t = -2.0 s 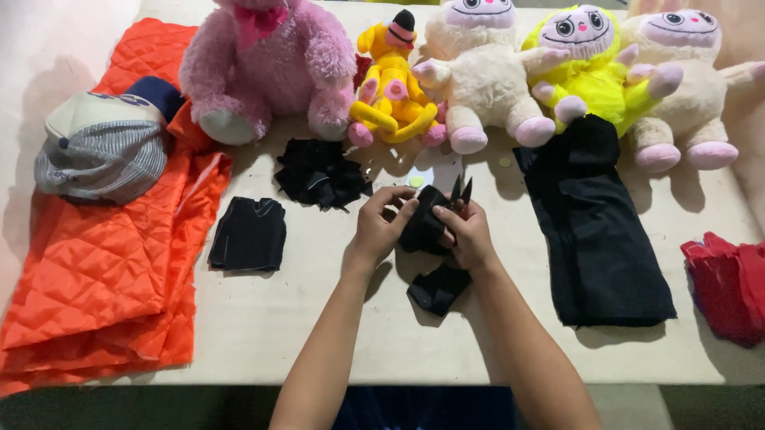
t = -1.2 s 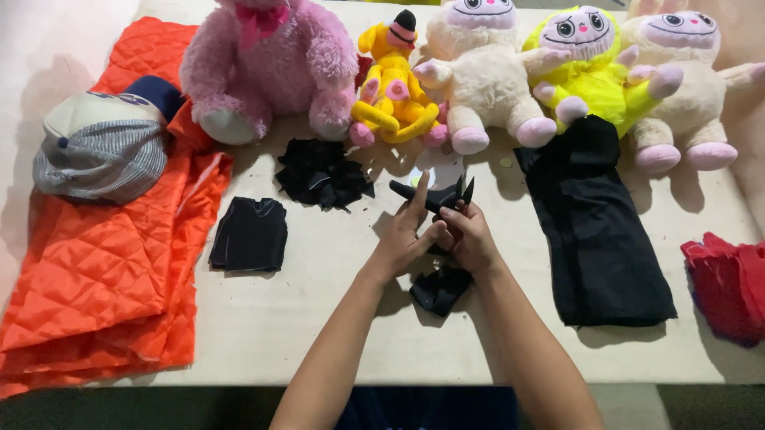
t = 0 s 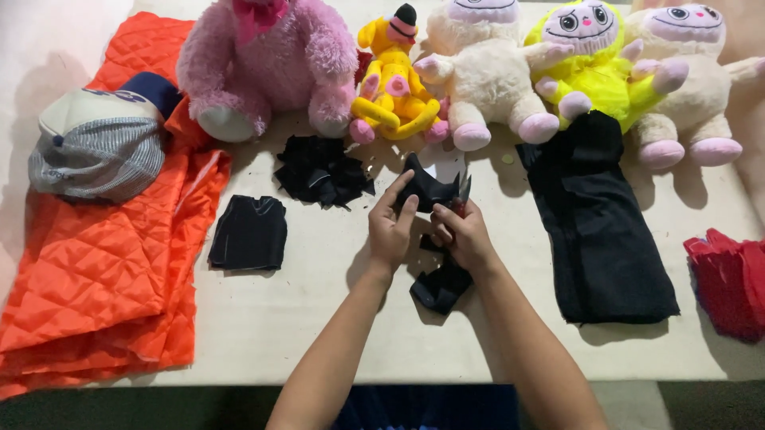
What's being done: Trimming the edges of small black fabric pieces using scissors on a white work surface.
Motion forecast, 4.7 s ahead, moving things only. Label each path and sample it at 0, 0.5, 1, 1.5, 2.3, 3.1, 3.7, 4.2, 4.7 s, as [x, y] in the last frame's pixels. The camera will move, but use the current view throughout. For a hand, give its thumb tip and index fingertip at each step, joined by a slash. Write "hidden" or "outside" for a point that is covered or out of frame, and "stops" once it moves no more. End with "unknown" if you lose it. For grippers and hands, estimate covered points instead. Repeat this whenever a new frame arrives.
small black fabric piece with chalk marks: [427, 189] [391, 173] [391, 171] [398, 174] [400, 176] [404, 178] stops
thread snips with red and green handle: [461, 196] [430, 210] [422, 210] [426, 208] [425, 207] [430, 208] hidden hidden hidden
left hand: [412, 196]/[410, 169] [398, 195]/[372, 160] [405, 200]/[370, 161] [412, 199]/[374, 154] [412, 204]/[374, 158] [420, 204]/[381, 156] stops
right hand: [437, 206]/[435, 202] [440, 202]/[417, 210] [430, 210]/[417, 204] [431, 207]/[422, 202] [430, 208]/[423, 202] [432, 206]/[426, 206] stops

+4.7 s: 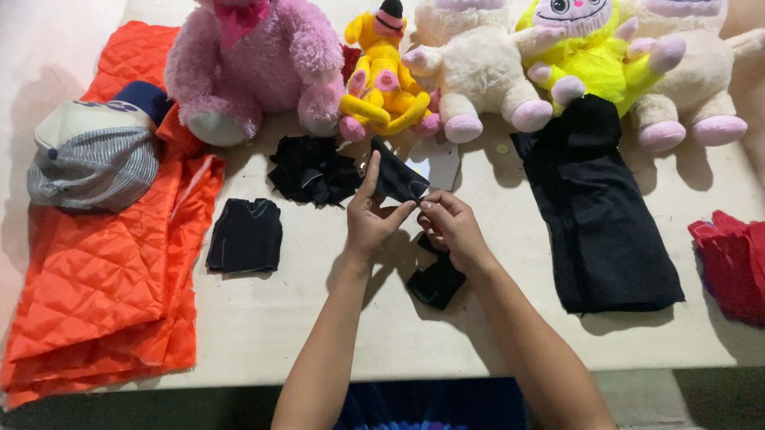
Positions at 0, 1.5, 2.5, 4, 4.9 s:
small black fabric piece with chalk marks: [398, 176] [405, 178] [417, 192] [422, 199] [417, 203]
thread snips with red and green handle: hidden hidden [468, 189] [452, 192] [442, 200]
left hand: [413, 205]/[372, 151] [422, 208]/[382, 153] [420, 218]/[400, 163] [421, 198]/[420, 172] [415, 205]/[413, 186]
right hand: [422, 201]/[421, 205] [428, 201]/[424, 205] [458, 183]/[439, 186] [430, 198]/[426, 186] [424, 204]/[420, 191]

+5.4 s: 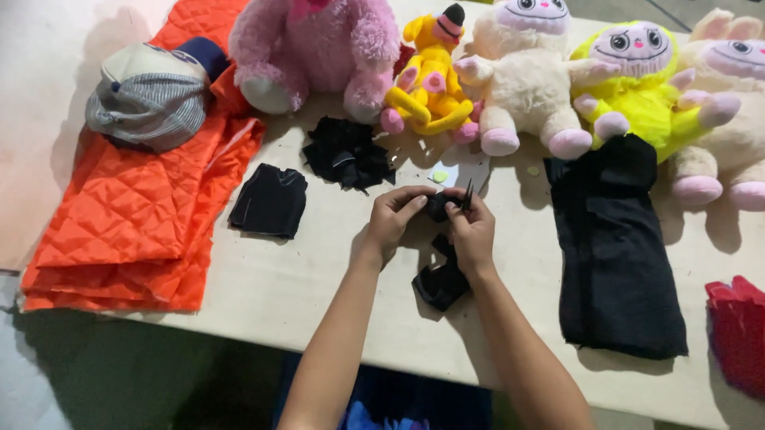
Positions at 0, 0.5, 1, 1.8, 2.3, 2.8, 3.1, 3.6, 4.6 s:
small black fabric piece with chalk marks: [440, 207] [422, 181] [423, 179] [427, 187] [425, 184] [421, 183] [424, 184] stops
thread snips with red and green handle: [467, 198] [458, 202] [428, 206] [434, 211] [433, 209] [432, 206] [433, 206] [433, 206] hidden
left hand: [425, 198]/[434, 190] [417, 188]/[412, 168] [419, 190]/[412, 168] [426, 195]/[422, 172] [423, 192]/[420, 170] [421, 189]/[412, 167] [426, 193]/[417, 167] [426, 193]/[418, 163] [429, 203]/[422, 168]
right hand: [451, 203]/[448, 189] [451, 206]/[450, 195] [429, 211]/[425, 203] [440, 205]/[427, 202] [437, 206]/[425, 203] [437, 208]/[425, 206] [439, 208]/[426, 204] [439, 207]/[427, 203] [440, 205]/[432, 198]

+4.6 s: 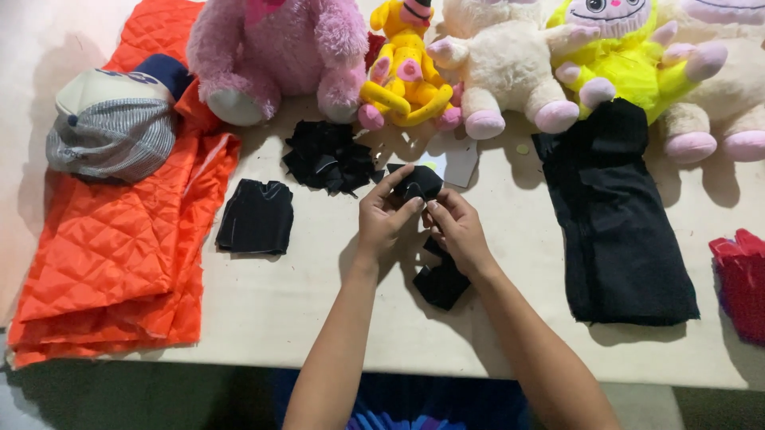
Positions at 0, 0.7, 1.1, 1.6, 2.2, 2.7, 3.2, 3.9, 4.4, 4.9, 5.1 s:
small black fabric piece with chalk marks: [418, 184] [418, 184] [419, 185] [423, 186] [420, 187] [426, 191] [430, 195] [434, 201] [433, 197] [436, 207] [443, 214]
left hand: [421, 202]/[408, 167] [421, 203]/[409, 168] [423, 201]/[410, 165] [423, 203]/[412, 167] [422, 205]/[412, 167] [424, 211]/[417, 172] [427, 218]/[424, 179] [434, 228]/[432, 187] [432, 220]/[427, 180] [432, 246]/[438, 205] [428, 254]/[440, 215]
right hand: [432, 201]/[423, 195] [433, 201]/[422, 196] [433, 202]/[424, 199] [432, 203]/[425, 196] [433, 203]/[426, 199] [433, 203]/[427, 201] [437, 206]/[431, 207] [442, 211]/[432, 206] [440, 206]/[431, 200] [438, 223]/[431, 224] [441, 230]/[432, 230]

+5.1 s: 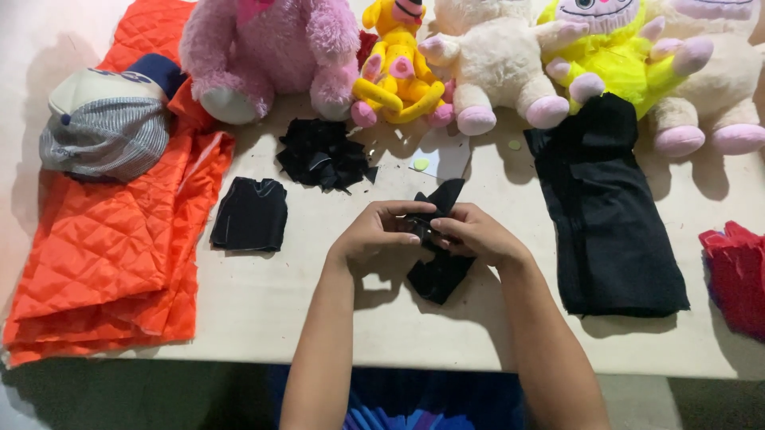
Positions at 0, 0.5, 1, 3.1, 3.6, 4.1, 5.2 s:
small black fabric piece with chalk marks: [435, 207] [437, 214] [443, 217] [411, 171] stops
thread snips with red and green handle: hidden hidden [426, 240] [448, 191] stops
notched black fabric offcut: [438, 275] [438, 275] [438, 275] [438, 275] [438, 275] [438, 275] [400, 185]
right hand: [434, 224]/[426, 225] [432, 234]/[433, 238] [430, 237]/[437, 245] [340, 298]/[380, 281] [334, 302]/[378, 288] [365, 290]/[393, 295] [424, 195]/[421, 187]

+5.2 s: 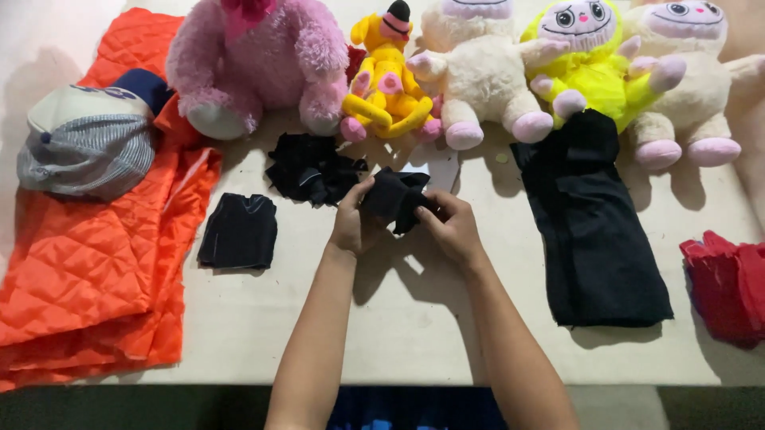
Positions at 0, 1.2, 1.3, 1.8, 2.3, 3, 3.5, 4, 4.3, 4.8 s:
small black fabric piece with chalk marks: [407, 185] [407, 185] [407, 185] [400, 194] [400, 205] [422, 196] [406, 205] [420, 197] stops
notched black fabric offcut: [396, 198] [472, 203] [487, 203] [438, 272] stops
left hand: [376, 178]/[384, 174] [382, 178]/[389, 182] [368, 173]/[376, 176] [393, 191]/[390, 191] [400, 182]/[402, 181] [411, 190]/[409, 177] [400, 189]/[407, 192] [387, 193]/[405, 177] [382, 183]/[398, 175] [392, 186]/[401, 177]
right hand: [419, 207]/[416, 199] [501, 188]/[497, 173] [511, 186]/[508, 167] [484, 186]/[448, 176] [405, 227]/[409, 194] [442, 204]/[422, 187] [427, 209]/[430, 175] [441, 196]/[447, 166] [451, 191]/[452, 167] [473, 178]/[457, 163]

